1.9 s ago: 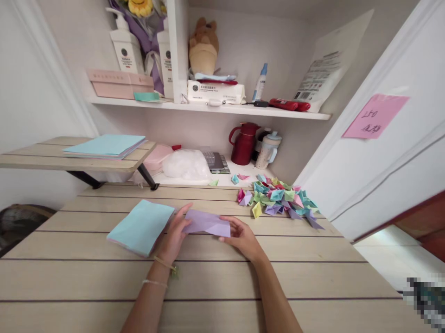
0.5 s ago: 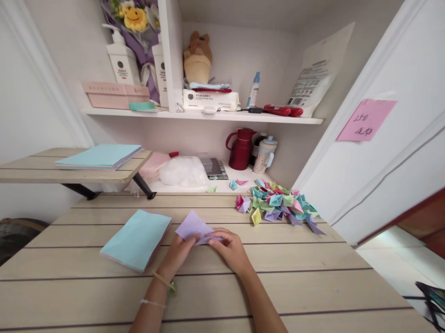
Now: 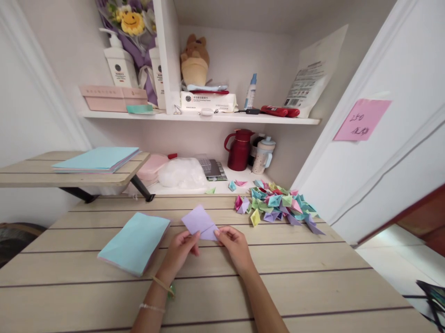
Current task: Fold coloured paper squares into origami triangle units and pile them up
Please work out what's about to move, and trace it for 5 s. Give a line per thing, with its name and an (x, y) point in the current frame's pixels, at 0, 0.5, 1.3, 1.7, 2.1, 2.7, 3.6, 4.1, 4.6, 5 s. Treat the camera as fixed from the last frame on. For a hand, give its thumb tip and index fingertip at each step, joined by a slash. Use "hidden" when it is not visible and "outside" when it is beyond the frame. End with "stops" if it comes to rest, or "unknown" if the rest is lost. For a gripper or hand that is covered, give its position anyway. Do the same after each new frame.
purple paper square: (200, 223) (205, 225) (207, 230) (205, 229) (212, 243) (208, 246) (209, 240) (206, 234) stops
left hand: (201, 235)/(202, 242) (199, 235)/(204, 235) (202, 236)/(200, 226) (201, 236)/(202, 230) (204, 238)/(206, 238) (200, 233)/(204, 227) (203, 236)/(200, 233) (205, 243)/(203, 228) (199, 236)/(198, 234) (202, 236)/(202, 229)
right hand: (217, 233)/(215, 233) (210, 248)/(213, 229) (218, 234)/(216, 225) (215, 237)/(212, 240) (215, 239)/(219, 245) (215, 240)/(210, 237) (217, 233)/(213, 227) (212, 238)/(213, 225) (211, 239)/(208, 234) (212, 237)/(208, 251)

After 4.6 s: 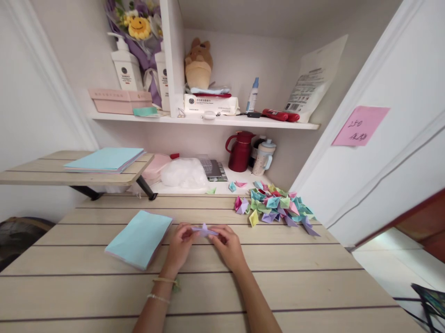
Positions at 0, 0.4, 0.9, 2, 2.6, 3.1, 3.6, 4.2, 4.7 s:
purple paper square: (204, 230) (206, 233) (208, 236) (210, 234) (211, 241) (211, 242) (210, 241) (210, 236) (207, 237)
left hand: (200, 234)/(199, 232) (203, 234)/(203, 227) (203, 236)/(203, 228) (205, 236)/(206, 228) (206, 235)/(207, 229) (210, 241)/(207, 224) (207, 239)/(204, 227) (207, 236)/(210, 232) (204, 234)/(203, 224)
right hand: (211, 237)/(208, 233) (213, 236)/(208, 248) (212, 238)/(210, 251) (213, 238)/(208, 233) (216, 242)/(205, 229) (216, 243)/(208, 233) (213, 246)/(204, 233) (213, 233)/(210, 229) (214, 233)/(211, 228)

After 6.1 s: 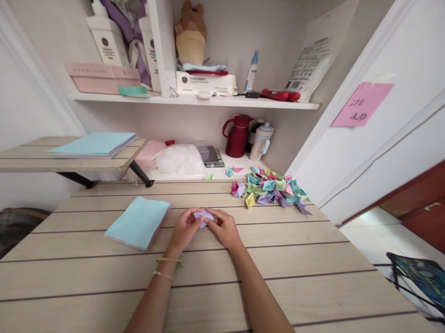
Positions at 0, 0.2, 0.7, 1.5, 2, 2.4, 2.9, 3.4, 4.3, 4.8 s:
right hand: (207, 222)/(205, 211) (208, 220)/(206, 213) (211, 216)/(206, 218) (209, 221)/(208, 219) (210, 219)/(207, 215) (210, 223)/(207, 218) (209, 220)/(207, 214) (210, 221)/(208, 220) (208, 224)/(206, 225) (208, 221)/(207, 221)

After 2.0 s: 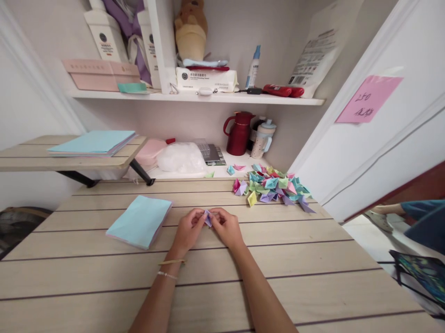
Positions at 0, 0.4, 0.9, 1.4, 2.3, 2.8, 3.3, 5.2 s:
purple paper square: (207, 218) (208, 217) (207, 220) (205, 221) (204, 220) (206, 217) (201, 209) hidden
light blue paper square: (140, 220) (140, 220) (140, 220) (140, 220) (140, 220) (140, 220) (140, 220) (159, 207)
left hand: (206, 217)/(208, 215) (207, 222)/(206, 216) (206, 220)/(205, 212) (204, 218)/(205, 217) (204, 216)/(206, 216) (207, 219)/(207, 213) (202, 213)/(201, 207) unknown
right hand: (211, 217)/(208, 214) (211, 221)/(209, 216) (211, 218)/(209, 212) (212, 220)/(210, 218) (209, 222)/(208, 223) (210, 219)/(208, 219) (211, 216)/(210, 210) (175, 211)/(179, 204)

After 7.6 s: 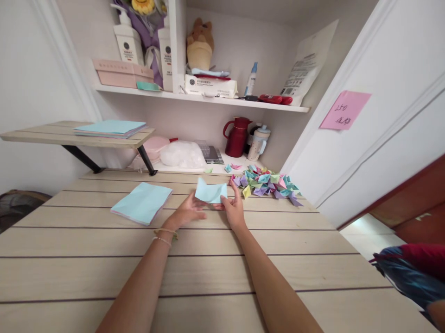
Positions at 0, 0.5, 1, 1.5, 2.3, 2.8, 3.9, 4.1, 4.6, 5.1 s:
light blue paper square: (211, 191) (198, 192) (201, 194) (202, 192) (205, 198) (209, 200) (208, 196) (208, 199) stops
left hand: (206, 215)/(205, 192) (197, 196)/(194, 198) (200, 199)/(194, 206) (195, 193)/(197, 195) (204, 198)/(203, 204) (197, 193)/(199, 197) (205, 198)/(207, 196) (202, 196)/(199, 192) (208, 202)/(209, 197) (204, 200)/(201, 198)
right hand: (221, 196)/(230, 184) (206, 215)/(212, 190) (215, 202)/(213, 196) (212, 207)/(215, 192) (212, 204)/(211, 203) (212, 203)/(213, 205) (214, 202)/(216, 195) (213, 203)/(217, 197) (214, 203)/(220, 191) (215, 202)/(219, 196)

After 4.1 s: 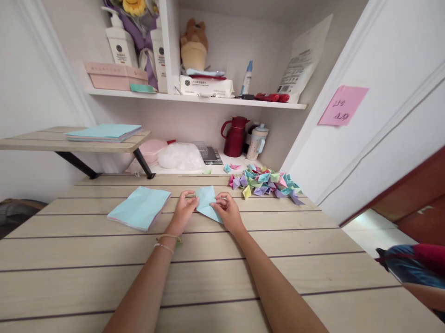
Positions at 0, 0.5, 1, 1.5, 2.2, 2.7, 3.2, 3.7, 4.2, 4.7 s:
light blue paper square: (207, 202) (210, 203) (210, 204) (213, 205) (212, 204) (209, 213) (209, 209) (210, 203) (211, 208) (211, 208)
left hand: (201, 199)/(198, 194) (207, 204)/(208, 200) (203, 202)/(201, 200) (205, 204)/(202, 204) (203, 202)/(201, 202) (204, 203)/(202, 200) (206, 205)/(206, 203) (204, 202)/(206, 197) (208, 208)/(207, 207) (207, 206)/(206, 204)
right hand: (212, 205)/(216, 199) (213, 205)/(220, 193) (214, 204)/(218, 198) (219, 205)/(221, 207) (213, 209)/(214, 195) (213, 211)/(208, 204) (212, 206)/(210, 204) (214, 207)/(213, 195) (216, 201)/(215, 201) (216, 204)/(214, 200)

